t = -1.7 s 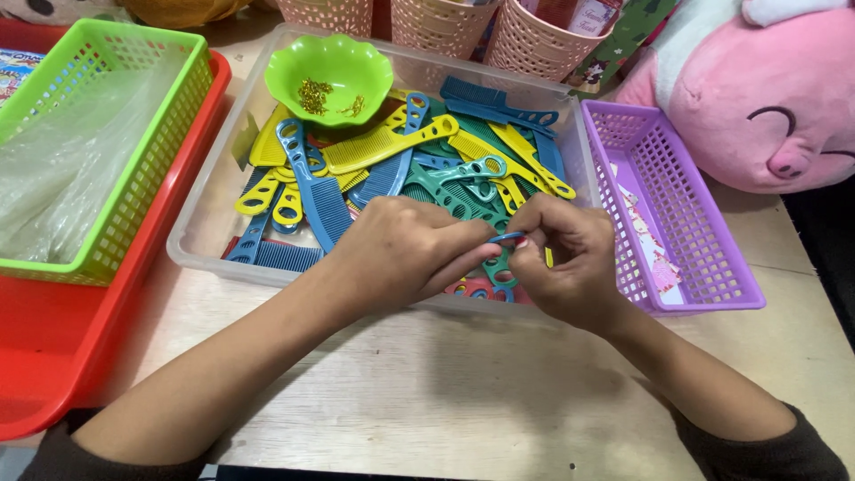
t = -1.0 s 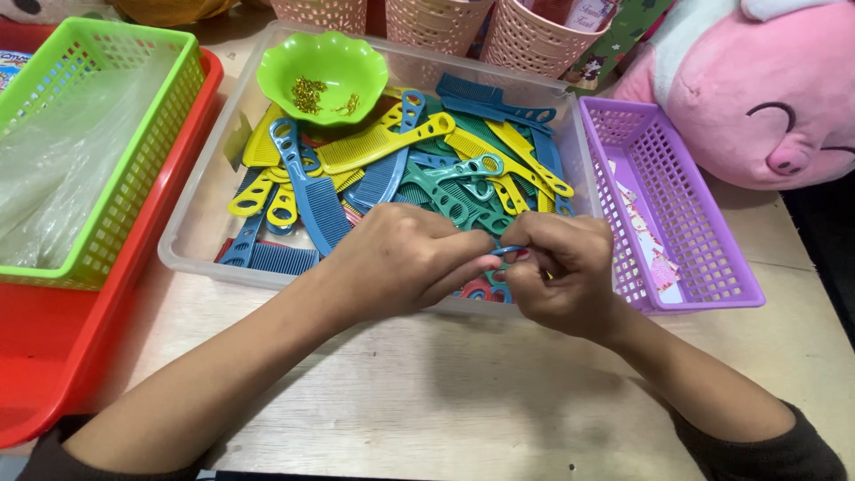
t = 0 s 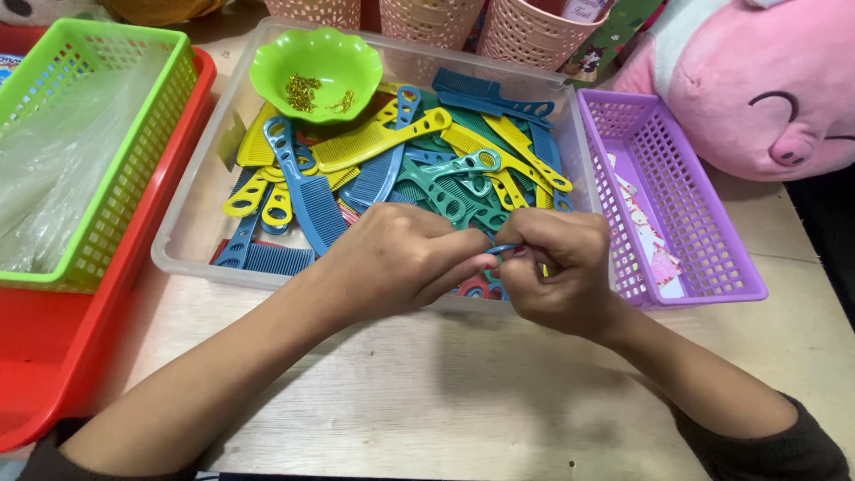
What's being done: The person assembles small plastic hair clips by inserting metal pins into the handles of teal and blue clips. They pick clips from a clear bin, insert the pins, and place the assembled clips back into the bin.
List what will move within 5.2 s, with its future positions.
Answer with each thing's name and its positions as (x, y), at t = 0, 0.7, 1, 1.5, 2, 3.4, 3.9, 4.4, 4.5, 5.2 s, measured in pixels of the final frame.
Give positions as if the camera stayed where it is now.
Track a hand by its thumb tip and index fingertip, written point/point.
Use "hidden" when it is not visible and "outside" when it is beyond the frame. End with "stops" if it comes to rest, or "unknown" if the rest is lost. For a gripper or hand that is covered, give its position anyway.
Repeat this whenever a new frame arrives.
dark blue plastic comb: (497, 250) (490, 231) (489, 229) (482, 218) (480, 216) (474, 242) (471, 244) (477, 242) (475, 242) hidden
left hand: (488, 262)/(484, 258) (476, 241)/(472, 245) (476, 240)/(466, 244) (471, 229)/(462, 239) (466, 224)/(467, 228) (467, 250)/(486, 229) (470, 258)/(465, 251) (471, 250)/(464, 249) (468, 248)/(462, 249) (477, 263)/(466, 260)
right hand: (513, 242)/(510, 267) (503, 234)/(485, 252) (503, 233)/(484, 245) (504, 223)/(529, 162) (498, 218)/(493, 210) (491, 241)/(485, 231) (488, 249)/(477, 240) (483, 238)/(475, 242) (482, 241)/(473, 237) (473, 258)/(473, 261)

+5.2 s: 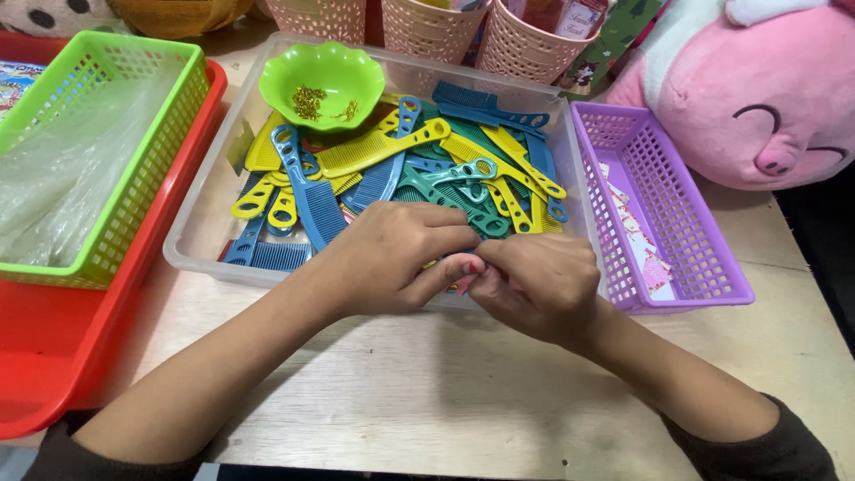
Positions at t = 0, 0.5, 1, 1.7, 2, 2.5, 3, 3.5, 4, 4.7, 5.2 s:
left hand: (477, 263)/(467, 261) (485, 268)/(463, 270) (483, 268)/(463, 267) (481, 258)/(461, 270) (472, 244)/(467, 250) (467, 242)/(486, 235) (482, 246)/(492, 222) (481, 248)/(494, 202) (483, 266)/(502, 218) (483, 276)/(498, 236) (480, 275)/(501, 235)
right hand: (474, 259)/(474, 262) (477, 261)/(479, 265) (476, 258)/(480, 264) (473, 253)/(479, 263) (488, 243)/(475, 254) (479, 240)/(486, 232) (508, 222)/(510, 223) (490, 232)/(496, 227) (495, 238)/(501, 253) (496, 252)/(499, 264) (487, 259)/(499, 266)

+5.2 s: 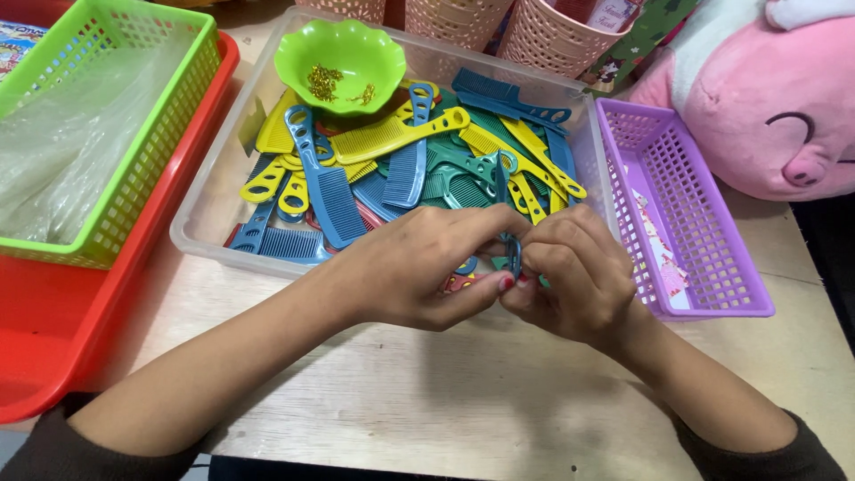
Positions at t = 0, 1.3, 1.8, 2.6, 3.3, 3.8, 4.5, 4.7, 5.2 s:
dark blue plastic comb: (512, 249) (506, 219) (517, 217) (520, 224) (501, 231) (514, 229) (508, 226) (509, 226) (514, 222)
left hand: (506, 275)/(530, 234) (457, 235)/(516, 170) (471, 209)/(502, 187) (469, 188)/(481, 186) (442, 189)/(454, 201) (472, 178)/(483, 168) (469, 163)/(469, 161) (469, 166)/(466, 156) (469, 152)/(478, 138)
right hand: (514, 259)/(525, 266) (538, 220)/(527, 204) (511, 224)/(499, 208) (500, 224)/(511, 241) (485, 238)/(503, 251) (497, 234)/(489, 247) (495, 241)/(492, 245) (498, 238)/(503, 251) (499, 226)/(496, 247)

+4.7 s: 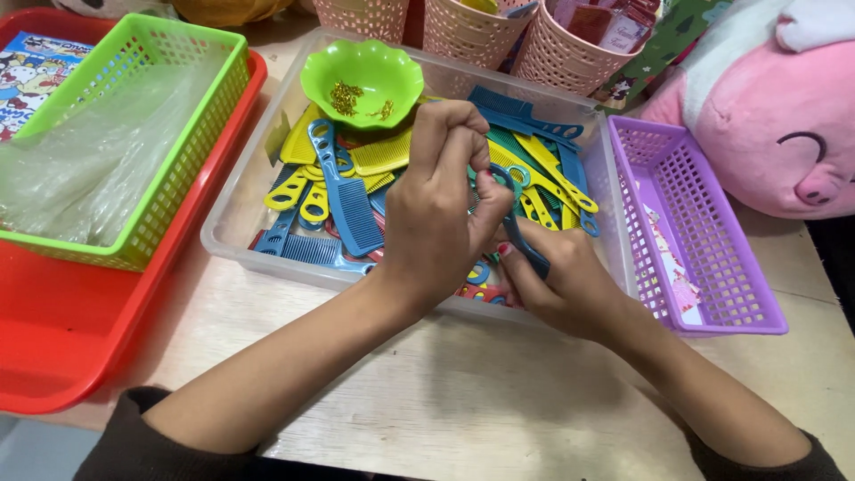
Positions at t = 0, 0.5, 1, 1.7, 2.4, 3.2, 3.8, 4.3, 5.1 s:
dark blue plastic comb: (518, 238) (523, 234) (518, 239) (507, 245) (506, 244) (502, 239) (503, 238) (509, 237) (490, 231)
left hand: (480, 181)/(478, 171) (481, 167)/(489, 154) (490, 198)/(535, 201) (467, 219)/(519, 235) (474, 210)/(516, 230) (475, 222)/(517, 236) (465, 216)/(523, 209) (470, 205)/(513, 193) (451, 190)/(456, 181)
right hand: (508, 249)/(512, 263) (509, 238)/(505, 258) (503, 255)/(509, 286) (500, 263)/(516, 287) (502, 260)/(516, 284) (495, 257)/(510, 290) (502, 250)/(506, 280) (504, 255)/(483, 265) (486, 249)/(480, 273)

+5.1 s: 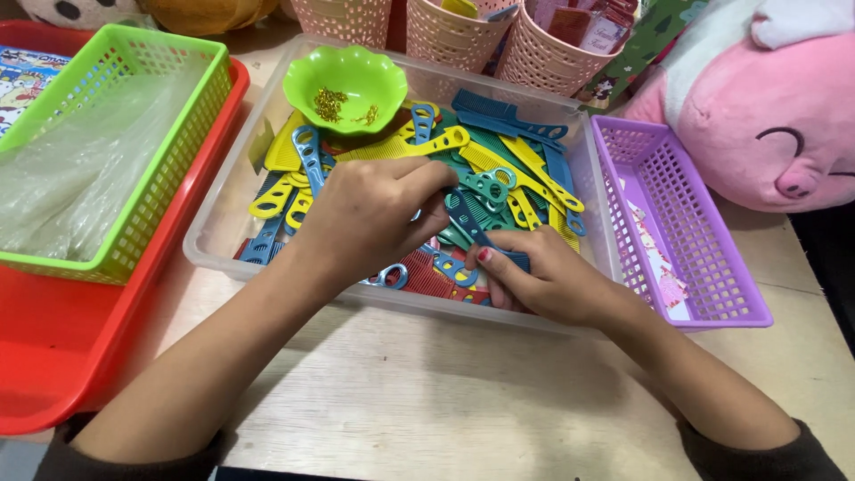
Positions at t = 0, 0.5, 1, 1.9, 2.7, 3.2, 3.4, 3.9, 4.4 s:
dark blue plastic comb: (481, 235) (482, 234) (482, 246) (482, 220) (476, 230) (473, 241) (476, 224) (477, 231) (495, 215)
left hand: (440, 196)/(445, 187) (445, 173)/(455, 191) (458, 201)/(452, 214) (472, 213)/(458, 233) (462, 223)/(457, 243) (463, 230)/(451, 253) (460, 216)/(452, 237) (461, 227)/(452, 249) (484, 218)/(476, 232)
right hand: (477, 253)/(472, 277) (487, 250)/(483, 285) (486, 256)/(485, 286) (501, 236)/(506, 215) (499, 243)/(487, 231) (498, 248)/(479, 239) (499, 233)/(498, 218) (505, 245)/(484, 235) (506, 226)/(516, 210)

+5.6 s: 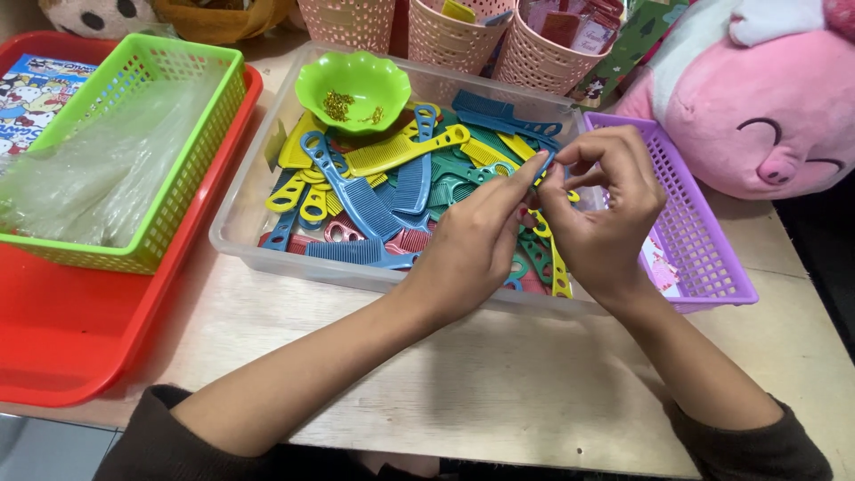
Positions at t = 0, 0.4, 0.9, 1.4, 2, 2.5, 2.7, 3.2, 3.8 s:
dark blue plastic comb: (540, 171) (545, 184) (505, 166) (528, 188) (501, 194) (485, 197) (459, 187) (441, 206) (408, 193)
left hand: (517, 203)/(548, 152) (511, 208)/(555, 166) (495, 187)/(520, 138) (519, 208)/(552, 167) (490, 192)/(502, 188) (473, 185)/(490, 187) (464, 189)/(467, 184) (483, 225)/(482, 204) (465, 198)/(466, 197)
right hand: (561, 161)/(565, 160) (566, 171)/(570, 180) (580, 156)/(581, 172) (555, 177)/(569, 168) (493, 235)/(540, 164) (538, 191)/(554, 216) (531, 214)/(546, 228) (495, 205)/(485, 204) (532, 187)/(467, 196)

